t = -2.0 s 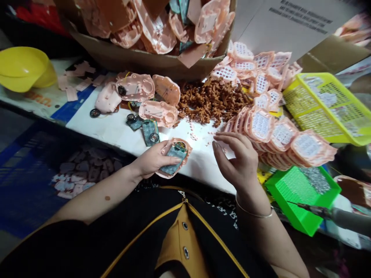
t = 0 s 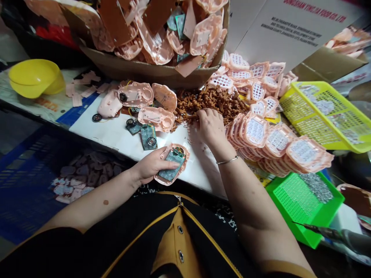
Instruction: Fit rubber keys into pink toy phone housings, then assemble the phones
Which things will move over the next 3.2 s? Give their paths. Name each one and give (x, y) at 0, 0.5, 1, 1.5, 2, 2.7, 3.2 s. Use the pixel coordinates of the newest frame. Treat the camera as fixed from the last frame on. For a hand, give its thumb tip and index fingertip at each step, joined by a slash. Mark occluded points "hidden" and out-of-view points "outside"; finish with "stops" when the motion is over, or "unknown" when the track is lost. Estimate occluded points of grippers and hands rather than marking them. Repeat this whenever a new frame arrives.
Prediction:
pink toy phone housing with circuit board: (172, 164) (172, 164) (177, 169) (180, 172) (180, 174) stops
brown antler-shaped plastic piece: hidden (201, 115) (203, 148) (198, 152) (193, 152) (194, 157) (195, 156)
left hand: (183, 166)/(183, 155) (182, 166)/(183, 155) (189, 170)/(190, 159) (194, 175)/(192, 163) (193, 176)/(191, 165) (191, 182)/(192, 172) (190, 182)/(191, 173)
right hand: (197, 120)/(195, 117) (199, 116)/(196, 111) (208, 154)/(203, 150) (202, 159)/(202, 157) (197, 160)/(199, 160) (192, 160)/(190, 152) (194, 159)/(192, 151)

